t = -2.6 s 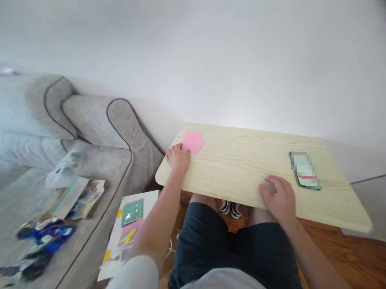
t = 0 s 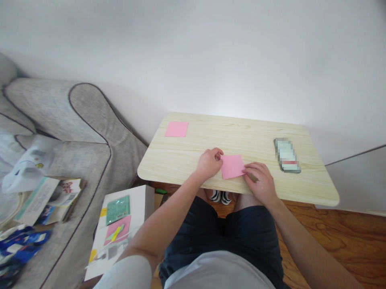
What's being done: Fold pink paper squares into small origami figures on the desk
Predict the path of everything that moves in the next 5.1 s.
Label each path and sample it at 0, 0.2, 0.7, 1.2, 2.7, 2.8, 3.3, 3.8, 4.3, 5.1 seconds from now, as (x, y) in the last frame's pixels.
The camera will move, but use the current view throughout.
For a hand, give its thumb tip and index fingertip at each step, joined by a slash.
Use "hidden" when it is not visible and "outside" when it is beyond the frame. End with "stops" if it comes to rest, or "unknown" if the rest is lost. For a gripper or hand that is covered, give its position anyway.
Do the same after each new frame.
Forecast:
left hand: (220, 161)/(223, 156) (221, 161)/(224, 157) (220, 171)/(226, 165) (225, 168)/(226, 167) (226, 164)/(223, 168) (226, 164)/(224, 167) (226, 164)/(223, 167) (226, 164)/(223, 167) (225, 169)/(223, 172) (225, 172)/(222, 173)
right hand: (246, 174)/(242, 172) (247, 173)/(243, 171) (248, 173)/(244, 171) (248, 170)/(246, 166) (246, 165)/(247, 156) (246, 164)/(246, 156) (245, 163)/(244, 155) (246, 162)/(242, 155) (245, 169)/(244, 160) (244, 172)/(244, 163)

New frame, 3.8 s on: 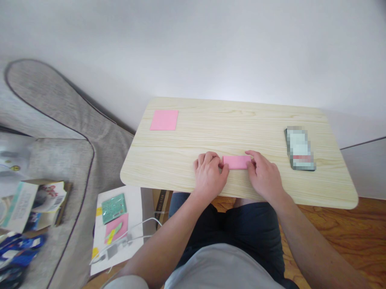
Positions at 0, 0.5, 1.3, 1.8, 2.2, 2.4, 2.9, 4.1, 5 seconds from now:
pink paper square: (236, 162) (237, 169) stops
left hand: (226, 165)/(223, 169) (225, 172)/(222, 175) (225, 175)/(221, 176) (225, 175)/(226, 169) (226, 175)/(225, 169) (226, 176)/(225, 170) (227, 175)/(224, 170) (229, 175)/(225, 170) (225, 177)/(225, 170)
right hand: (250, 162)/(246, 152) (249, 171)/(249, 159) (248, 174)/(248, 163) (248, 173)/(247, 164) (248, 172)/(246, 163) (248, 172)/(247, 162) (248, 171)/(247, 162) (249, 173)/(249, 167) (233, 191)/(229, 179)

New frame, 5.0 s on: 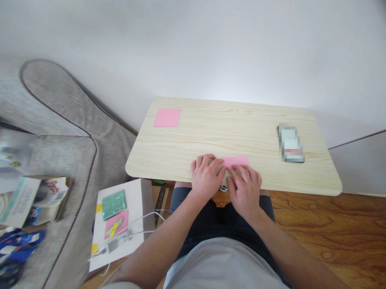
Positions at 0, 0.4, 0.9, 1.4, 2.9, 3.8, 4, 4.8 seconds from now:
pink paper square: (234, 162) (233, 163) (234, 163) (234, 163) (234, 162) (233, 169) (231, 171) (233, 176)
smartphone with lit screen: (291, 144) (291, 144) (291, 144) (291, 144) (277, 138) (265, 134) stops
left hand: (224, 167)/(223, 161) (224, 167)/(223, 161) (224, 167)/(223, 161) (225, 167)/(223, 161) (222, 167)/(221, 160) (228, 180)/(228, 168) (227, 185)/(230, 172) (226, 179)/(229, 178)
right hand: (230, 180)/(227, 169) (233, 181)/(231, 170) (240, 181)/(241, 170) (245, 181)/(246, 170) (270, 151)/(293, 143) (244, 172)/(242, 165) (236, 185)/(237, 171) (242, 187)/(240, 182)

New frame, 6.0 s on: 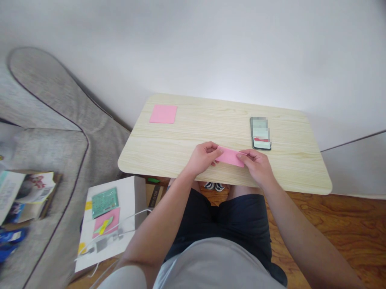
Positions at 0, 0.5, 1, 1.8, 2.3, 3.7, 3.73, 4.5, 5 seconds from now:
pink paper square: (230, 157) (226, 165) (226, 148) (225, 157) stops
left hand: (224, 150)/(222, 153) (225, 159)/(225, 161) (223, 150)/(220, 154) (225, 166)/(227, 166) (228, 169)/(227, 169) (226, 167)/(224, 166) (226, 166)/(225, 166) (226, 167)/(229, 164) (226, 167)/(228, 165)
right hand: (239, 155)/(237, 155) (231, 154)/(231, 156) (231, 169)/(231, 161) (236, 165)/(232, 165) (237, 170)/(236, 169) (235, 165)/(238, 167) stops

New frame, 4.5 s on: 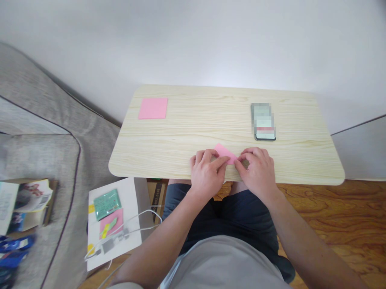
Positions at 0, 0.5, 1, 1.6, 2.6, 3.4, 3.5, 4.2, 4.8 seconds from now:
pink paper square: (226, 154) (226, 154) (226, 154) (227, 155) (224, 161) (223, 163) stops
left hand: (226, 163)/(230, 159) (227, 164)/(229, 160) (227, 164)/(229, 160) (225, 163)/(229, 160) (220, 176)/(223, 169) (217, 183)/(221, 177) (217, 183)/(221, 177) (215, 183)/(219, 178) (217, 179)/(219, 177)
right hand: (237, 160)/(239, 162) (237, 161)/(239, 162) (237, 162)/(239, 162) (239, 162)/(242, 160) (236, 159)/(233, 158) (234, 162)/(232, 160) (233, 164)/(232, 161) (228, 170)/(230, 162) (228, 173)/(227, 170)

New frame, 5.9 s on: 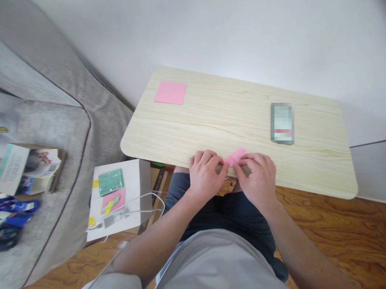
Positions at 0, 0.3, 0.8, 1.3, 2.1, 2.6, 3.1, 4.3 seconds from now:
left hand: (227, 164)/(222, 165) (226, 164)/(222, 165) (226, 164)/(222, 166) (226, 164)/(228, 163) (224, 165)/(231, 162) (223, 167)/(233, 162) (228, 169)/(237, 167) (227, 165)/(232, 165)
right hand: (237, 165)/(238, 166) (236, 165)/(239, 166) (236, 165)/(239, 166) (236, 166)/(238, 167) (239, 167)/(240, 161) (238, 168)/(240, 161) (237, 178)/(238, 166) (235, 187)/(237, 170)

